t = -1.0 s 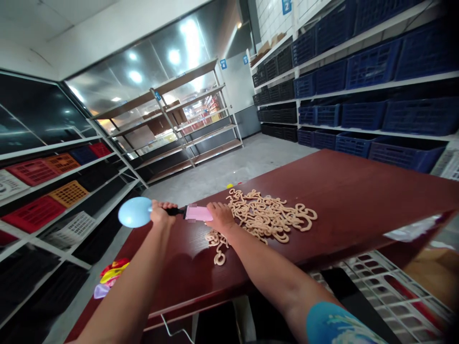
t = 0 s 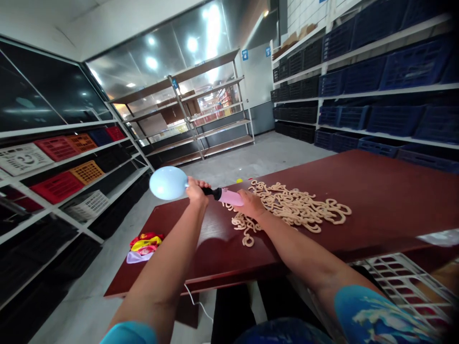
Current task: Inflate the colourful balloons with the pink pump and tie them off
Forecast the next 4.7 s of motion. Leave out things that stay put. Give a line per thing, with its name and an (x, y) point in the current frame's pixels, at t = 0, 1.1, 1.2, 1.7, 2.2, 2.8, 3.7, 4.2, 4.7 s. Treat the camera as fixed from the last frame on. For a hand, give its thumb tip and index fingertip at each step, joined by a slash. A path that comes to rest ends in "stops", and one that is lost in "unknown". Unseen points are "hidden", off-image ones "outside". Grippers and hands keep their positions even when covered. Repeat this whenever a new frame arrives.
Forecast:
light blue balloon: (169, 183) (168, 183) (157, 178) (126, 167) (154, 178) (144, 163) (121, 165) (146, 179) (130, 177)
left hand: (189, 176)/(194, 186) (190, 175)/(197, 186) (183, 171)/(191, 182) (158, 158)/(166, 171) (183, 171)/(190, 182) (178, 163)/(181, 173) (162, 163)/(163, 172) (183, 177)/(186, 187) unknown

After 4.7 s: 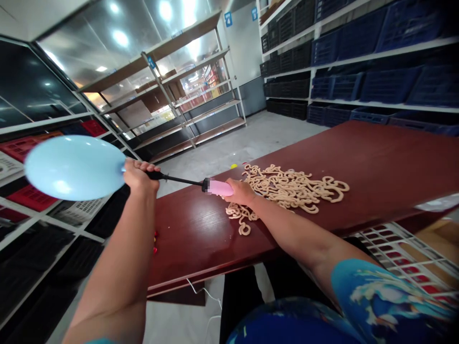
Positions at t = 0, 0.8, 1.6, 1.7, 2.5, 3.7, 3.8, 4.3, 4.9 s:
light blue balloon: (97, 177) (53, 177) (123, 182) (89, 176) (138, 183) (107, 175) (79, 169) (120, 177) (46, 167)

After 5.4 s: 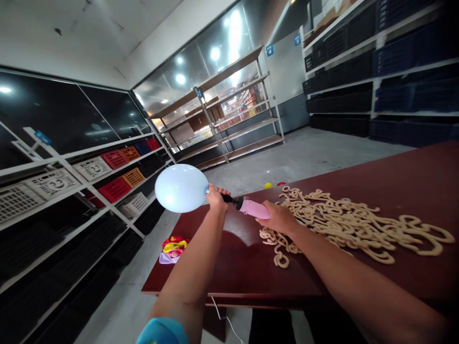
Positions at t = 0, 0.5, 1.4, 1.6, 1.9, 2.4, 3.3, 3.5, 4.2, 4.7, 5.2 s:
light blue balloon: (182, 188) (135, 179) (185, 204) (196, 208) (191, 203) (231, 188) (262, 172) (244, 178) (230, 177) (230, 179) (242, 189)
pink hand pump with black nozzle: (256, 209) (255, 211) (275, 216) (283, 216) (305, 214) (310, 215) stops
left hand: (210, 182)/(215, 191) (180, 175)/(184, 183) (221, 197)/(226, 202) (223, 201)/(228, 205) (224, 207)/(228, 214) (250, 218)/(244, 217) (254, 213)/(255, 220) (242, 209)/(243, 215) (234, 209)/(233, 214) (239, 208)/(242, 214) (244, 209)/(248, 215)
right hand: (260, 219)/(264, 208) (259, 219)/(261, 207) (251, 222)/(249, 202) (258, 221)/(254, 210) (274, 210)/(275, 203) (246, 226)/(245, 214) (252, 213)/(249, 213) unknown

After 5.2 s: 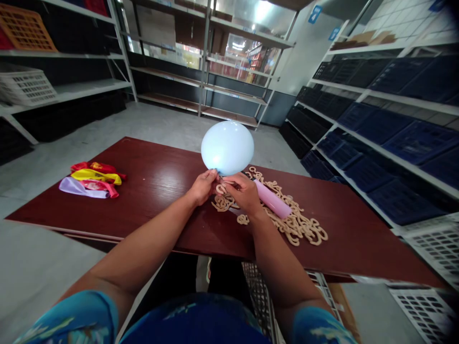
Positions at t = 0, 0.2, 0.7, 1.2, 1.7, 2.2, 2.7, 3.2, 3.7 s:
light blue balloon: (227, 148) (234, 149) (218, 146) (213, 142) (229, 148) (223, 149) (224, 145) (203, 146) (255, 150)
short beige cord piece: (220, 187) (217, 182) (220, 182) (217, 180) (219, 175) (219, 175) (180, 156) (207, 170) (209, 169)
left hand: (218, 170)/(218, 178) (213, 167)/(213, 175) (213, 169)/(212, 174) (207, 163)/(209, 170) (214, 169)/(217, 174) (215, 171)/(213, 178) (210, 168)/(208, 176) (208, 166)/(205, 172) (213, 170)/(207, 175)
right hand: (227, 184)/(225, 181) (232, 179)/(231, 179) (225, 194)/(228, 188) (228, 183)/(229, 187) (223, 172)/(222, 174) (229, 169)/(233, 178) (182, 155)/(180, 148) (216, 171)/(210, 174) (212, 173)/(207, 173)

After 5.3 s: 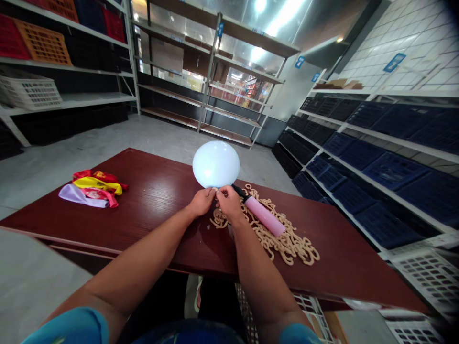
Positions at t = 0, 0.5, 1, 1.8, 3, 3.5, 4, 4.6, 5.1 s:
light blue balloon: (216, 165) (213, 156) (215, 163) (211, 162) (224, 160) (231, 161) hidden hidden hidden
red balloon with gold print: (105, 177) (105, 177) (105, 177) (105, 177) (105, 177) (105, 177) (112, 180) (150, 174) (202, 194)
left hand: (216, 190)/(216, 198) (214, 188)/(214, 194) (216, 190)/(216, 196) (219, 191)/(216, 199) (214, 177)/(212, 184) (195, 180)/(193, 171) (102, 172)/(107, 169) (148, 166)/(149, 167) (202, 181)/(201, 181)
right hand: (217, 191)/(218, 193) (217, 191)/(216, 190) (215, 191)/(215, 188) (222, 189)/(224, 191) (220, 191)/(219, 187) (216, 193)/(215, 189) (212, 197)/(212, 194) (210, 195)/(209, 192) (203, 201)/(206, 193)

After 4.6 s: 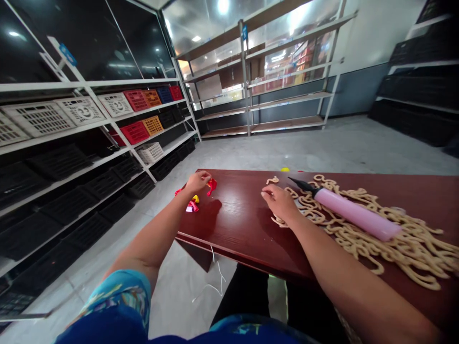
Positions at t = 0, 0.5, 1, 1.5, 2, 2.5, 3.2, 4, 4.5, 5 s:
pink hand pump with black nozzle: (354, 212) (354, 212) (354, 212) (354, 212) (333, 202) (298, 206) (273, 194) (277, 191) (287, 186) (286, 189)
red balloon with gold print: (212, 184) (257, 194) (270, 178) (248, 182) (232, 186) (232, 186) (227, 185) (234, 167) (209, 116) (239, 142)
left hand: (209, 179)/(210, 179) (253, 182)/(254, 183) (258, 176)/(271, 190) (257, 181)/(258, 179) (246, 178)/(245, 175) (245, 177)/(244, 175) (238, 175)/(237, 176) (241, 156)/(248, 160) (225, 114)/(229, 130) (253, 139)/(255, 156)
right hand: (264, 194)/(262, 191) (258, 201)/(260, 193) (275, 187)/(269, 181) (279, 185)/(274, 182) (336, 216)/(347, 201) (307, 218)/(308, 199) (279, 204)/(281, 187) (281, 203)/(288, 192) (286, 199)/(292, 189) (284, 200)/(290, 191)

